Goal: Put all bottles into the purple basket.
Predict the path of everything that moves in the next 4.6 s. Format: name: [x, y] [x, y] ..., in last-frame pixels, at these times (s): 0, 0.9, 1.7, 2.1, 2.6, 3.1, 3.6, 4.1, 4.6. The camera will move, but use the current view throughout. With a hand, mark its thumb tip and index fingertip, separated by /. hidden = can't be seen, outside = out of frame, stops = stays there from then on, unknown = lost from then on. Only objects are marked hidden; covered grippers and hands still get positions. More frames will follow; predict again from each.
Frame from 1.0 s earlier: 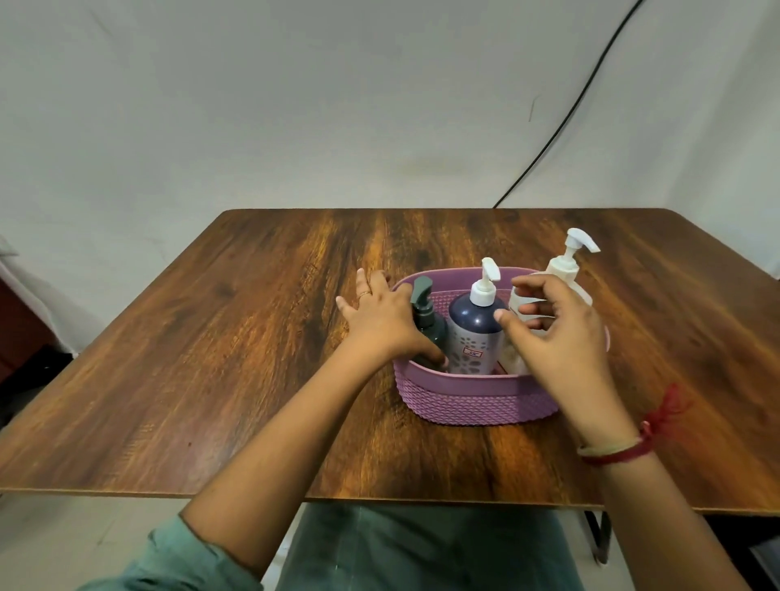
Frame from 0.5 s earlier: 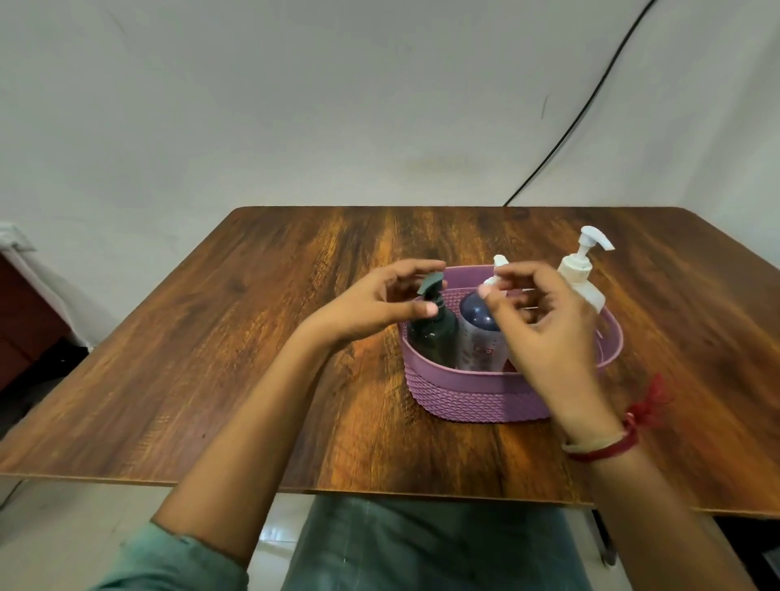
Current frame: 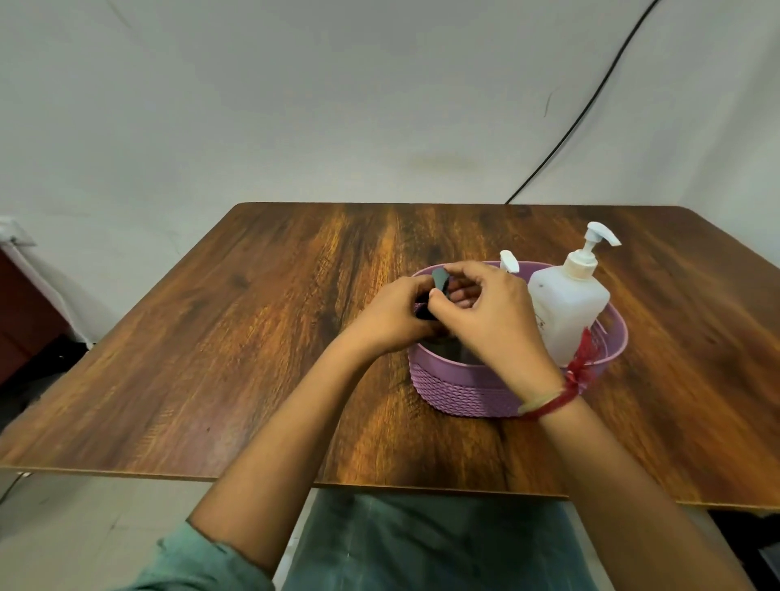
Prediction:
purple plastic basket: [506, 359] [506, 359] [511, 359] [510, 358] [508, 354] [474, 321] [440, 267] [429, 202] [428, 180]
dark green pump bottle: [440, 319] [440, 321] [440, 324] [440, 324] [438, 326] [400, 288] [378, 234] [377, 181] [386, 164]
navy bottle with white pump: [501, 278] [491, 323] [496, 321] [496, 321] [494, 324] [459, 284] [429, 233] [419, 181] [421, 164]
left hand: [448, 327]/[454, 295] [454, 302]/[451, 274] [420, 291]/[413, 285] [422, 297]/[428, 298] [406, 298]/[446, 310] [370, 262]/[413, 275] [351, 214]/[384, 227] [355, 161]/[383, 169] [367, 142]/[390, 148]
right hand: [432, 289]/[437, 269] [508, 268]/[504, 248] [617, 283]/[585, 288] [627, 287]/[580, 292] [606, 293]/[565, 295] [577, 253]/[532, 256] [530, 213]/[495, 215] [502, 167]/[479, 177] [484, 166]/[477, 168]

